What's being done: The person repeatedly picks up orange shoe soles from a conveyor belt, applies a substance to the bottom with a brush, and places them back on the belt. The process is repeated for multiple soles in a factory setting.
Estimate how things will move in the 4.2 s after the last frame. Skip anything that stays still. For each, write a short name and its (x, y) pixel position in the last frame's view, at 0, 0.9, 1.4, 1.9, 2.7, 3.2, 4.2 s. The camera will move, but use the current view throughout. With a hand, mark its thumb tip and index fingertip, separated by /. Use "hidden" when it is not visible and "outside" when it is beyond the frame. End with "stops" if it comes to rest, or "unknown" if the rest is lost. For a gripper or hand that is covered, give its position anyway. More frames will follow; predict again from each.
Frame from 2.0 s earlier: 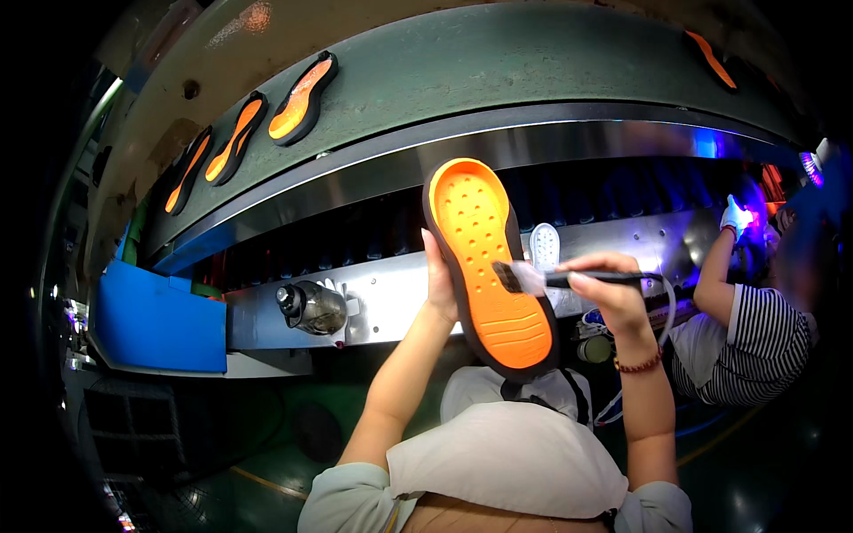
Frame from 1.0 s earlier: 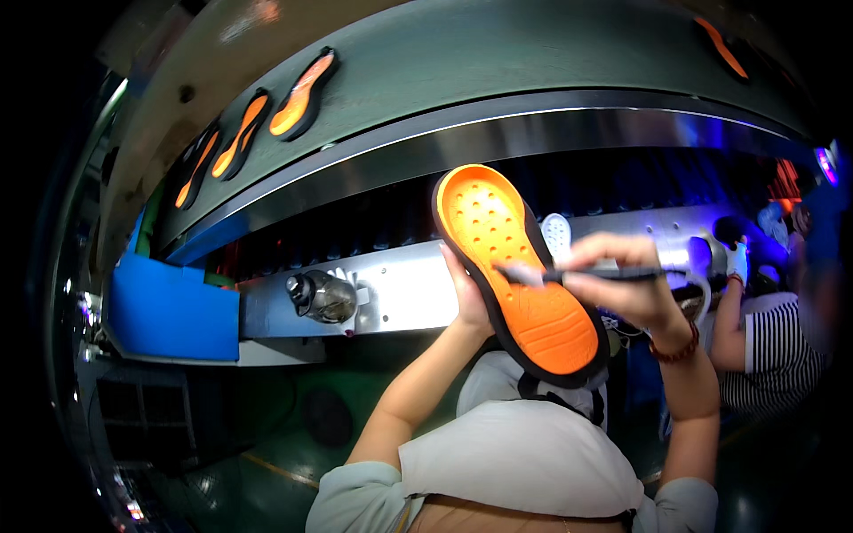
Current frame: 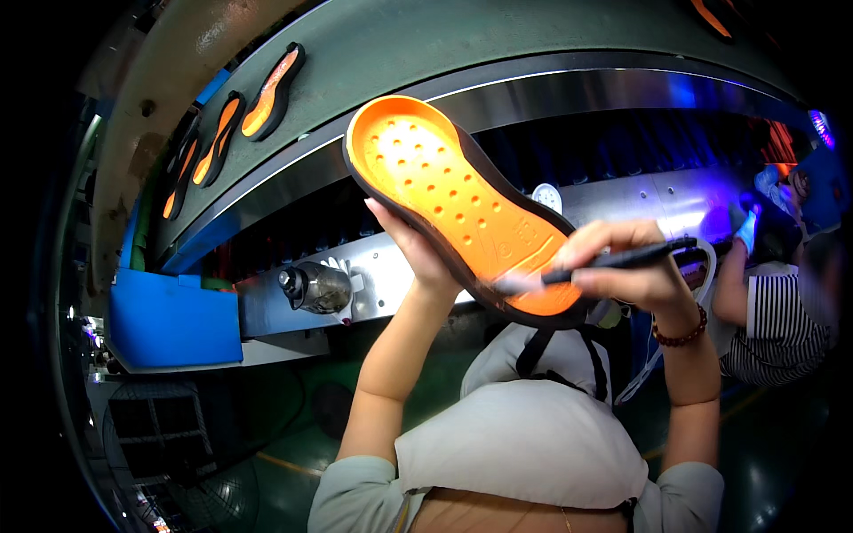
orange shoe sole with black rim: (464, 213) (472, 189) (498, 156) (499, 140) (525, 131) (581, 236) (480, 234)
black-handled brush with feed tube: (576, 270) (611, 308) (588, 276) (564, 294) (575, 311) (603, 279) (610, 247)
left hand: (367, 205)/(421, 156) (359, 164)/(431, 122) (436, 233)/(502, 183) (435, 207)/(475, 175) (438, 188)/(474, 170) (527, 214)/(557, 216) (423, 213)/(468, 196)
right hand: (574, 291)/(567, 275) (611, 324)/(603, 306) (581, 289)/(582, 274) (573, 299)/(570, 282) (579, 321)/(575, 306) (604, 303)/(588, 294) (605, 267)/(596, 242)

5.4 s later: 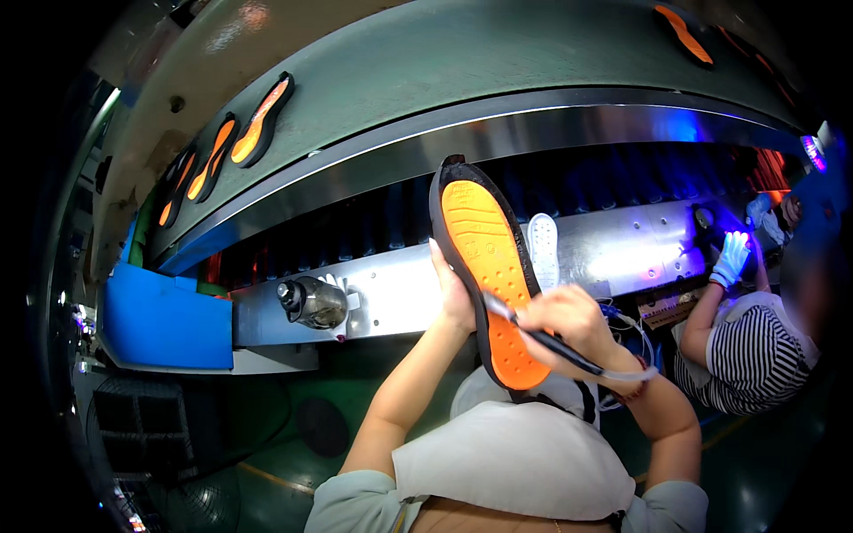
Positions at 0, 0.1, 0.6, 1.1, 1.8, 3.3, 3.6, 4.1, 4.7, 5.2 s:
orange shoe sole with black rim: (490, 273) (486, 277) (500, 284) (457, 244) (439, 231) (538, 294) (526, 296) (516, 305) (528, 283) (459, 298)
black-handled brush with feed tube: (540, 336) (551, 356) (553, 280) (561, 328) (593, 321) (603, 320) (621, 322) (630, 305) (616, 223) (600, 290)
left hand: (428, 242)/(491, 222) (420, 247)/(487, 227) (424, 249)/(488, 226) (370, 238)/(456, 174) (343, 227)/(430, 151) (517, 272)/(528, 278) (486, 283)/(499, 282) (456, 296)/(471, 296) (480, 279)/(515, 278) (426, 315)/(454, 308)
right hand: (530, 328)/(528, 323) (542, 351)/(538, 345) (547, 297)/(541, 284) (556, 332)/(552, 317) (587, 341)/(582, 323) (603, 335)/(592, 331) (617, 333)/(608, 324) (628, 320)/(620, 314) (600, 234)/(601, 225) (598, 290)/(595, 279)

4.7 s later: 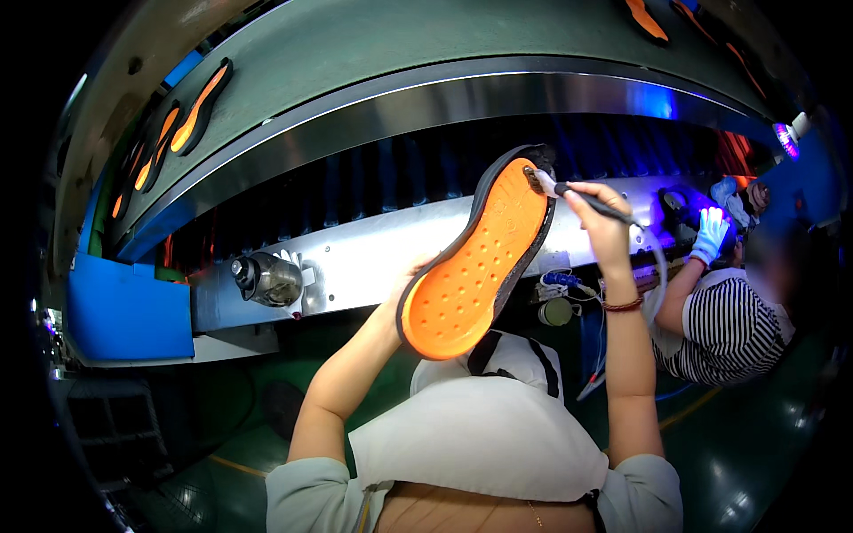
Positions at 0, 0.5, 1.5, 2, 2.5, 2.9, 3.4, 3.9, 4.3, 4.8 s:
orange shoe sole with black rim: (482, 256) (413, 273) hidden hidden outside stops
orange shoe sole with black rim: (645, 19) (645, 19) (645, 19) (663, 22) (628, 14) (425, 77) (424, 198) (472, 225) (465, 226) (459, 235)
black-handled brush with feed tube: (576, 196) (558, 263) (595, 283) (609, 302) (582, 287) (556, 255) (581, 240) (518, 189) (472, 203) (494, 193)
left hand: (432, 252)/(469, 251) (380, 291)/(409, 283) (456, 2)/(464, 15) (645, 47)/(642, 20) (567, 39)/(556, 26) (337, 143)/(335, 141) (344, 212)/(424, 190) (400, 206)/(467, 185) (394, 206)/(444, 180) (372, 209)/(429, 178)
right hand: (559, 206)/(560, 197) (556, 264)/(553, 252) (599, 286)/(600, 278) (608, 308)/(610, 301) (580, 291)/(577, 282) (561, 254)/(558, 246) (588, 248)/(584, 228) (515, 189)/(510, 178) (464, 208)/(461, 197) (491, 212)/(485, 199)

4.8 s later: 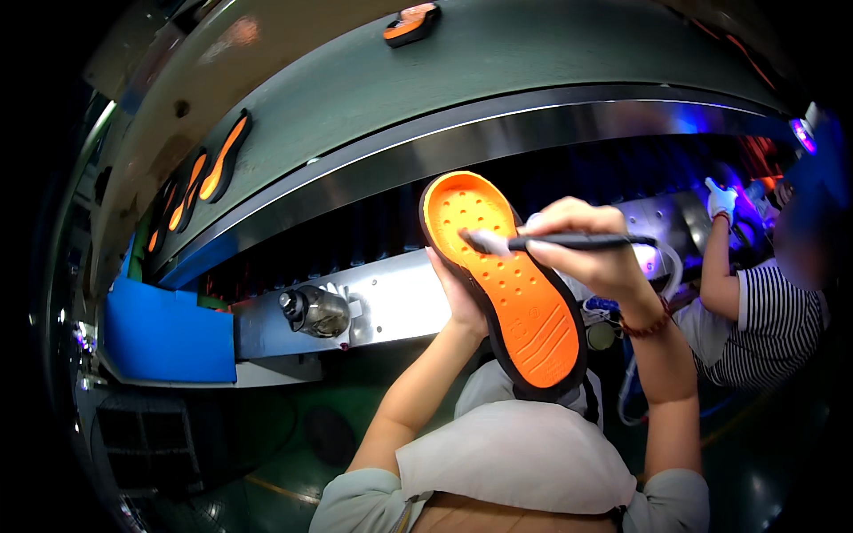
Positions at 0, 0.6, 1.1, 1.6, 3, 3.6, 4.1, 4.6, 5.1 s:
orange shoe sole with black rim: (507, 282) (478, 258) (448, 237) (445, 223) (536, 212) (551, 308) (525, 310) (517, 291) (510, 270)
black-handled brush with feed tube: (540, 243) (555, 285) (569, 320) (583, 296) (570, 356) (608, 325) (615, 325) (574, 265) (543, 320)
left hand: (419, 253)/(473, 219) (385, 245)/(451, 195) (348, 245)/(405, 181) (343, 214)/(403, 163) (455, 235)/(499, 222) (502, 287)/(522, 290) (439, 285)/(453, 281) (464, 249)/(532, 247) (460, 250)/(505, 236)
right hand: (537, 261)/(531, 249) (548, 300)/(540, 285) (568, 328)/(558, 317) (590, 303)/(583, 290) (569, 367)/(559, 353) (608, 339)/(594, 334) (617, 341)/(604, 330) (570, 268)/(566, 256) (535, 316)/(534, 310)

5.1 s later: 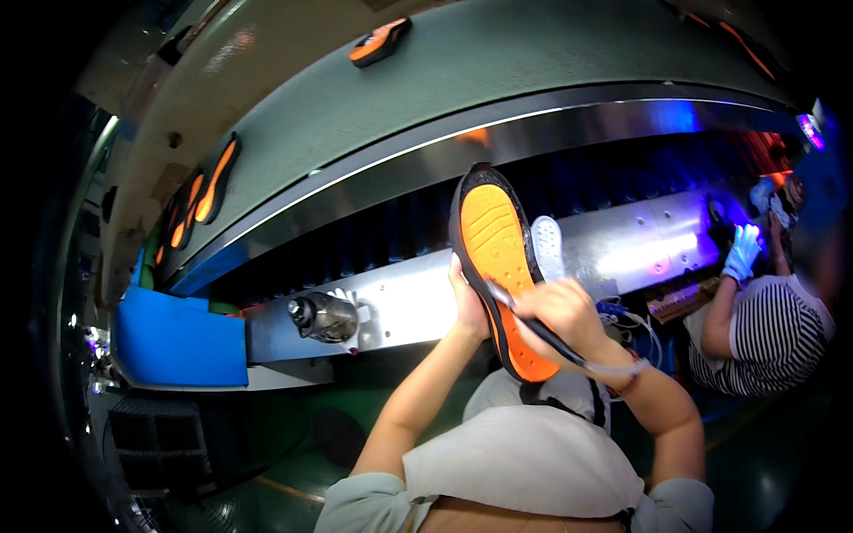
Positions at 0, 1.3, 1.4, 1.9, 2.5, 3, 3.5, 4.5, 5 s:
orange shoe sole with black rim: (503, 273) (447, 220) (444, 220) (466, 217) (558, 265) (546, 299) (517, 310) (508, 298) (522, 290)
black-handled brush with feed tube: (533, 322) (567, 315) (574, 340) (588, 311) (579, 345) (599, 325) (627, 341) (620, 300) (572, 289)
left hand: (453, 255)/(499, 239) (363, 229)/(430, 162) (357, 230)/(424, 162) (381, 227)/(440, 179) (493, 261)/(525, 261) (499, 266)/(522, 281) (449, 286)/(468, 292) (430, 280)/(456, 279) (477, 284)/(509, 285)
right hand: (525, 318)/(523, 313) (568, 329)/(565, 311) (574, 347)/(569, 332) (595, 321)/(587, 305) (582, 359)/(569, 349) (604, 350)/(592, 345) (624, 348)/(616, 341) (618, 318)/(606, 300) (568, 282)/(568, 273)

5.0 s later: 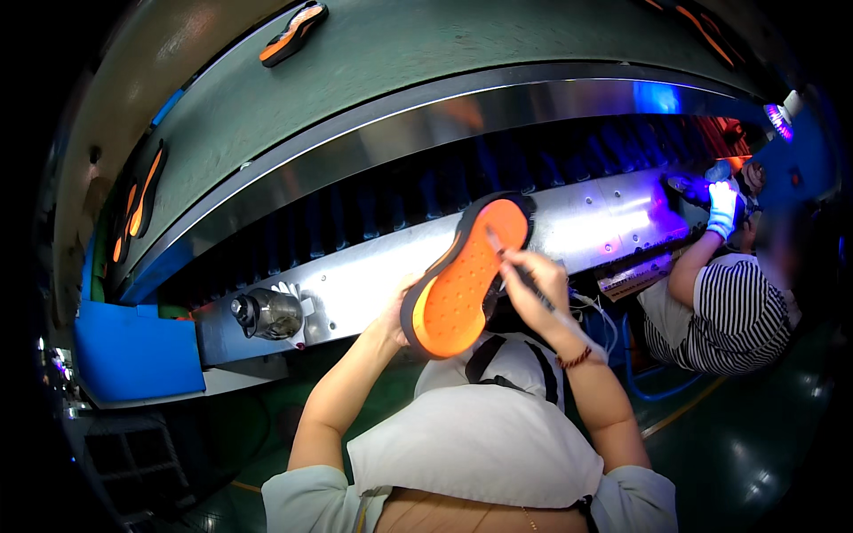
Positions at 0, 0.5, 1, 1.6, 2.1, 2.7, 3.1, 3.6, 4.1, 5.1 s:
orange shoe sole with black rim: (467, 276) (339, 36) (365, 31) (359, 35) (359, 35) (359, 35) (359, 35) (359, 35) (359, 35) hidden
black-handled brush with feed tube: (521, 273) (557, 289) (543, 310) (502, 343) (515, 326) (570, 274) (594, 270) (570, 263) (530, 300) (498, 353)
left hand: (416, 271)/(452, 270) (313, 84)/(364, 58) (389, 67)/(356, 47) (409, 85)/(398, 94) (396, 91)/(384, 101) (367, 94)/(354, 117) (360, 88)/(349, 114) (383, 88)/(374, 104) (430, 109)/(401, 108) (449, 93)/(416, 90)
right hand: (516, 265)/(516, 256) (574, 288)/(568, 279) (555, 310)/(551, 302) (513, 345)/(510, 334) (521, 328)/(517, 317) (571, 273)/(565, 265) (598, 269)/(592, 262) (575, 263)/(569, 257) (538, 303)/(536, 294) (505, 352)/(501, 345)

